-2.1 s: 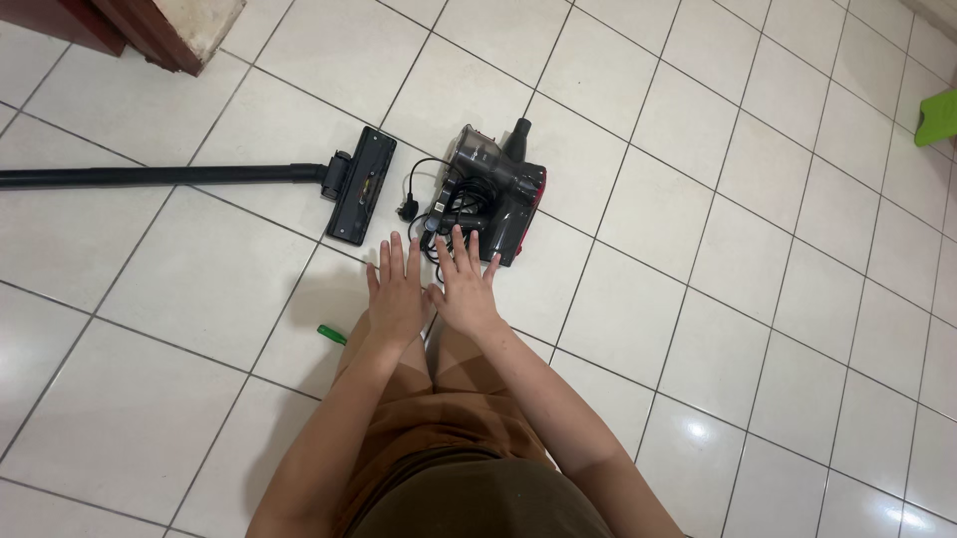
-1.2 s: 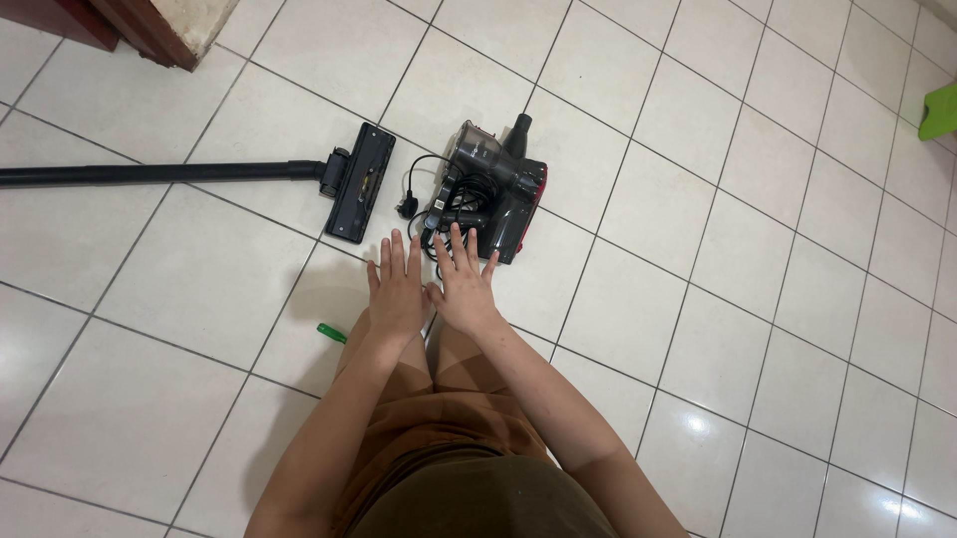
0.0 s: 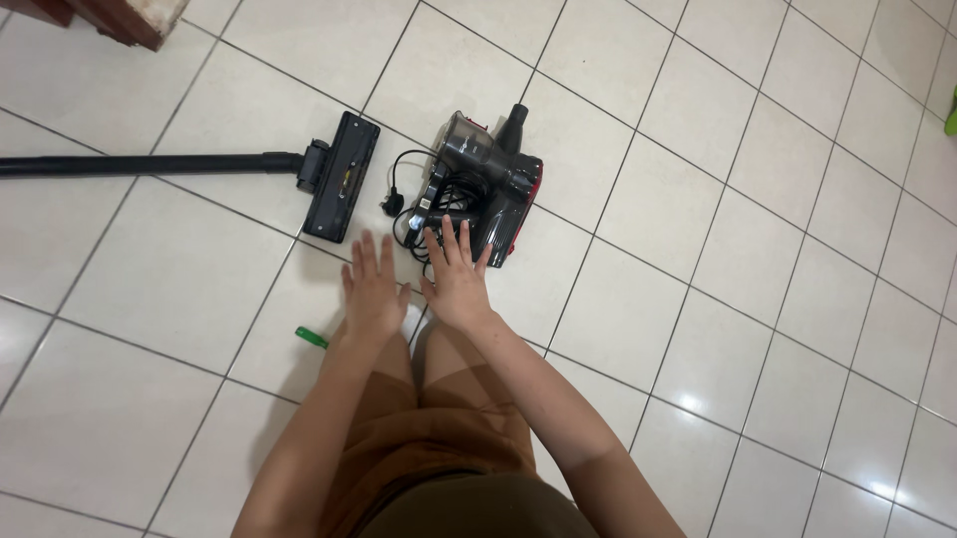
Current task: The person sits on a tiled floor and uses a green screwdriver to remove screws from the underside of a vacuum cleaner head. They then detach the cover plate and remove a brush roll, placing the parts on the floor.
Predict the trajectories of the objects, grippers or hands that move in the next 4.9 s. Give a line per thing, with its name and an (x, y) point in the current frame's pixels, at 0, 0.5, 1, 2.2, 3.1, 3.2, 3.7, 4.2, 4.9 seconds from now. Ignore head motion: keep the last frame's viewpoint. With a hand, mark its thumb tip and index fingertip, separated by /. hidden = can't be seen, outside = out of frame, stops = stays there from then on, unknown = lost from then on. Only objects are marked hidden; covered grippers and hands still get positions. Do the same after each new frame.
green-handled screwdriver: (316, 339) (322, 310) (325, 294) (307, 166) (282, 75) (275, 68) (239, 31) (329, 131) (340, 147)
red and black vacuum body with cord: (483, 181) (483, 181) (497, 182) (476, 196) (496, 121) stops
black vacuum floor head with tube: (339, 176) (339, 176) (339, 176) (339, 176) (339, 176) (339, 176) (339, 176) (339, 176) (378, 184)
left hand: (406, 290)/(384, 240) (345, 309)/(316, 287) (322, 300)/(308, 288) (295, 176)/(298, 174) (382, 106)/(378, 97) (373, 87)/(367, 85) (343, 76)/(334, 66) (339, 171)/(328, 168) (359, 206)/(337, 181)
right hand: (423, 283)/(430, 232) (437, 245)/(452, 228) (461, 221)/(465, 227) (483, 242)/(494, 237) (356, 171)/(380, 106) (365, 146)/(381, 95) (341, 119)/(352, 70) (346, 227)/(361, 188) (377, 233)/(387, 197)

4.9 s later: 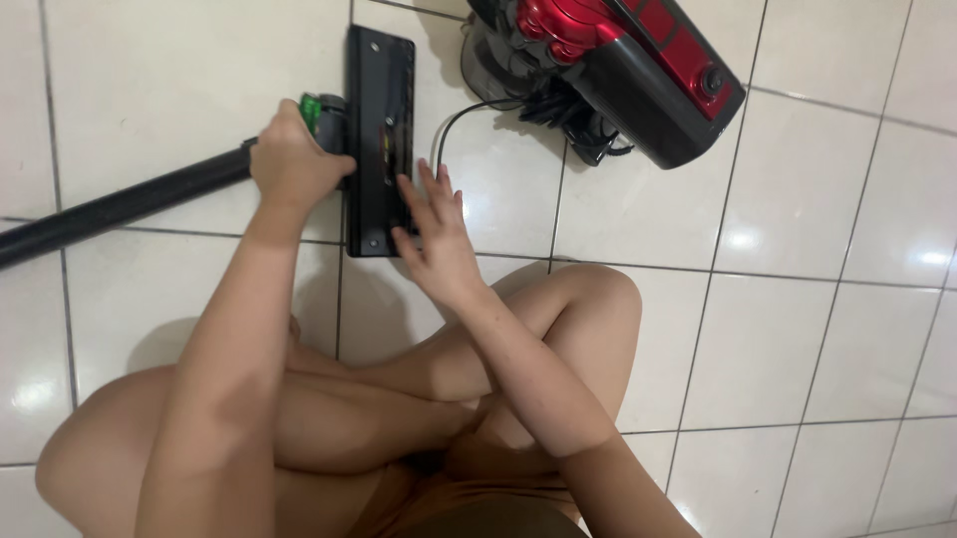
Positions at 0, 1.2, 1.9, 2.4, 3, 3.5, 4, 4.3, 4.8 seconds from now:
green-handled screwdriver: (309, 112) (350, 165) (428, 214) (434, 224) (389, 201) (363, 212) (351, 194) (382, 179) (396, 164)
black vacuum floor head with tube: (380, 142) (457, 173) (417, 164) (416, 168) (421, 174) (419, 174) stops
lint clump with yellow scrap: (389, 149) (469, 196) (429, 181) (426, 180) (428, 195) (423, 189) (418, 184) stops
left hand: (351, 163)/(305, 126) (398, 199)/(363, 162) (428, 232)/(415, 203) (430, 225)/(415, 215) (402, 204)/(384, 200) (409, 208)/(383, 209) (386, 202)/(369, 204) (417, 191)/(389, 191) (401, 182)/(397, 181)
right hand: (400, 232)/(404, 176) (488, 209)/(442, 173) (453, 220)/(432, 179) (451, 213)/(430, 175) (454, 209)/(432, 176) (455, 205)/(434, 179) (453, 207)/(433, 177) (448, 211)/(429, 177) (448, 213)/(428, 179)

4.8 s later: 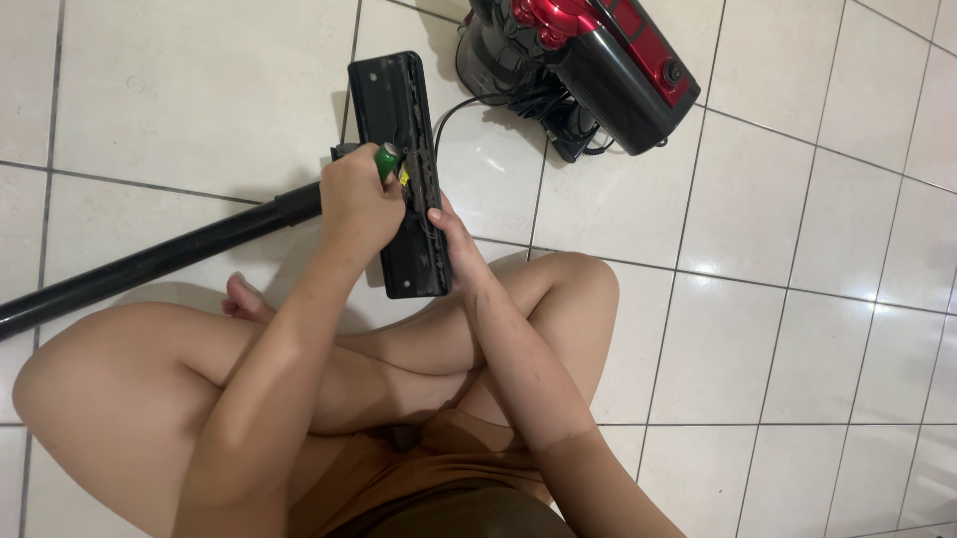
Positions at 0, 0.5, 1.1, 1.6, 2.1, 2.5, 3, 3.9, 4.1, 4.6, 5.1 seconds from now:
green-handled screwdriver: (384, 163) (378, 177) (335, 156) (230, 85) (416, 156) (414, 162) (261, 98) (257, 67) (338, 105) (373, 112) (365, 119)
black vacuum floor head with tube: (401, 175) (405, 170) (410, 174) (413, 176) (415, 171) (416, 172) (426, 165) (422, 167) (418, 167) (400, 180) (400, 180)
lint clump with yellow scrap: (404, 178) (417, 186) (408, 158) (323, 79) (413, 136) (425, 169) (325, 84) (313, 149) stops
left hand: (389, 180)/(385, 179) (406, 196)/(392, 202) (387, 169)/(359, 171) (285, 69)/(249, 78) (416, 178)/(410, 151) (418, 187)/(410, 183) (326, 102)/(278, 103) (286, 46)/(272, 71) (345, 62)/(345, 96) (389, 85)/(375, 114) (367, 79)/(362, 117)
right hand: (433, 211)/(413, 182) (442, 201)/(419, 178) (441, 199)/(421, 175) (447, 202)/(425, 182) (453, 203)/(429, 184) (455, 205)/(432, 185) (464, 197)/(434, 195) (460, 198)/(434, 185) (457, 199)/(432, 181) (443, 210)/(418, 186) (440, 210)/(418, 186)

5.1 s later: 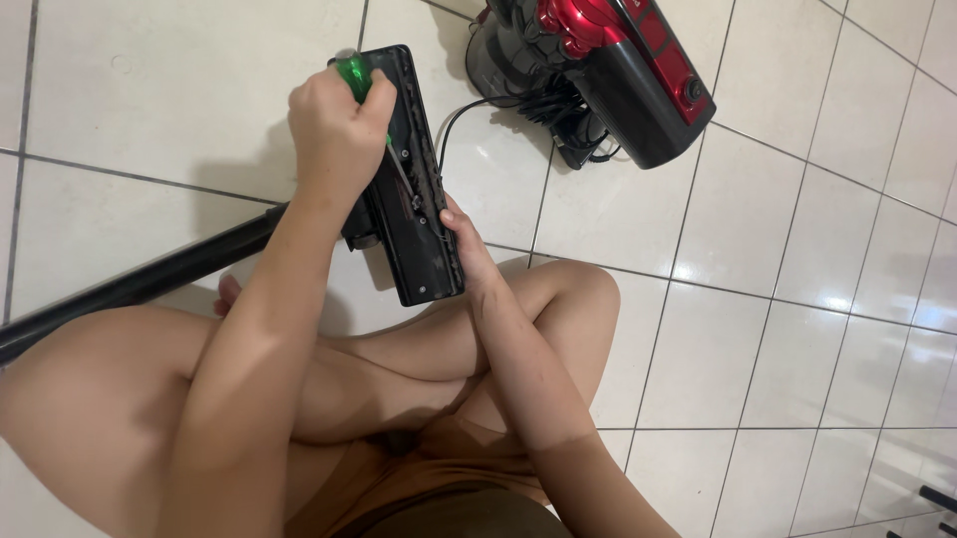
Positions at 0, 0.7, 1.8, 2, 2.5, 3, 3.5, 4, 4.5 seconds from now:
green-handled screwdriver: (374, 117) (378, 133) (425, 180) (377, 138) (264, 111) (372, 160) (339, 184) (339, 191) (354, 198)
black vacuum floor head with tube: (401, 178) (403, 173) (405, 171) (409, 172) (406, 172) (392, 169) (415, 173) (441, 189) (435, 190)
crumpled foil ball: (417, 203) (435, 202) hidden hidden hidden (201, 91) stops
left hand: (378, 73)/(370, 113) (376, 94)/(371, 130) (428, 203)/(417, 183) (391, 157)/(378, 152) (303, 124)/(263, 99) (395, 184)/(375, 156) (364, 184)/(353, 179) (364, 185)/(361, 164) (376, 178)/(377, 171)
right hand: (444, 212)/(419, 183) (449, 207)/(422, 180) (450, 204)/(423, 181) (452, 202)/(425, 179) (450, 205)/(425, 176) (436, 217)/(427, 179) (463, 216)/(456, 181) (484, 225)/(475, 187) (479, 226)/(467, 189)

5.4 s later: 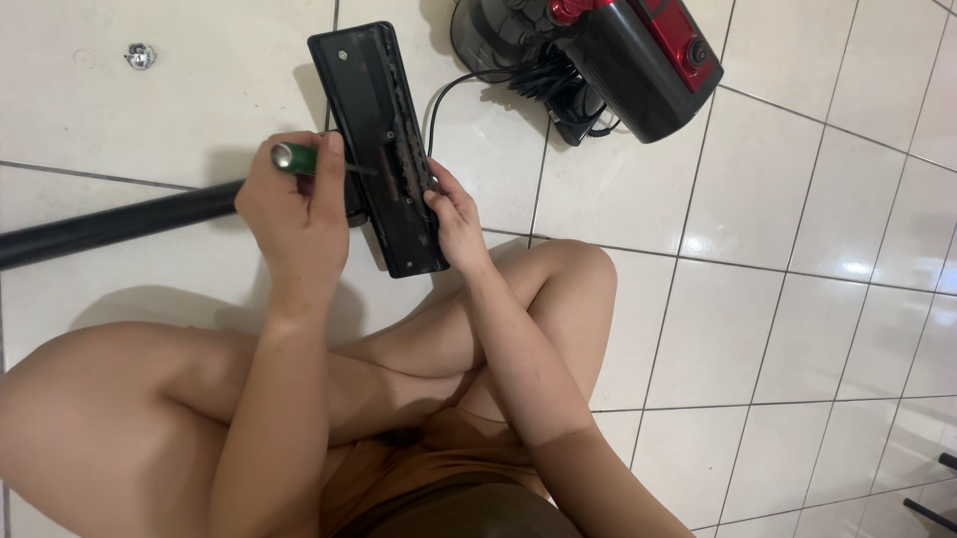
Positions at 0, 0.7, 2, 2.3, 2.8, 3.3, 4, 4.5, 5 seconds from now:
green-handled screwdriver: (314, 161) (329, 172) (376, 289) (385, 297) (379, 307) (286, 164) (278, 190) (260, 194) (287, 165)
black vacuum floor head with tube: (383, 151) (389, 150) (399, 151) (398, 145) (396, 143) (387, 146) (367, 163) (367, 172) (375, 209)
left hand: (330, 132)/(322, 148) (336, 145)/(334, 164) (398, 280)/(386, 275) (405, 293)/(395, 284) (384, 304)/(383, 288) (295, 165)/(279, 147) (288, 200)/(274, 178) (265, 199)/(257, 186) (289, 165)/(288, 159)
right hand: (432, 195)/(426, 160) (441, 192)/(430, 160) (444, 189)/(434, 158) (444, 190)/(435, 157) (445, 193)/(439, 155) (444, 205)/(441, 161) (426, 216)/(419, 172) (428, 219)/(417, 177) (417, 239)/(397, 176)

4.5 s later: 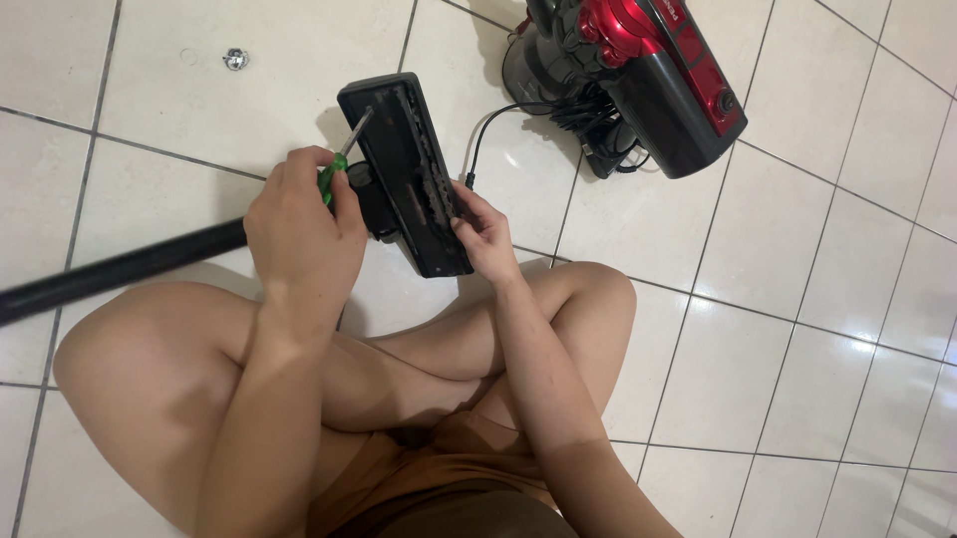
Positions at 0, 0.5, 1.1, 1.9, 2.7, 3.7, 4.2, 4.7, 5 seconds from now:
green-handled screwdriver: (332, 170) (349, 154) (383, 180) (392, 181) (419, 178) (433, 179) (442, 181) (402, 175) (430, 173)
black vacuum floor head with tube: (407, 175) (410, 209) (426, 224) (423, 223) (434, 208) (433, 214) (439, 209) stops
left hand: (335, 174)/(330, 163) (350, 154)/(349, 149) (379, 181)/(379, 173) (382, 211)/(388, 199) (407, 204)/(415, 200) (414, 201)/(419, 195) (428, 207)/(431, 187) (409, 194)/(404, 179) (407, 188)/(422, 178)
right hand: (457, 223)/(451, 184) (444, 240)/(433, 182) (469, 165)/(444, 149) (454, 173)/(441, 152) (474, 172)/(469, 141) (475, 171)/(472, 139) (480, 174)/(479, 140) (485, 172)/(489, 138) (482, 171)/(488, 137)

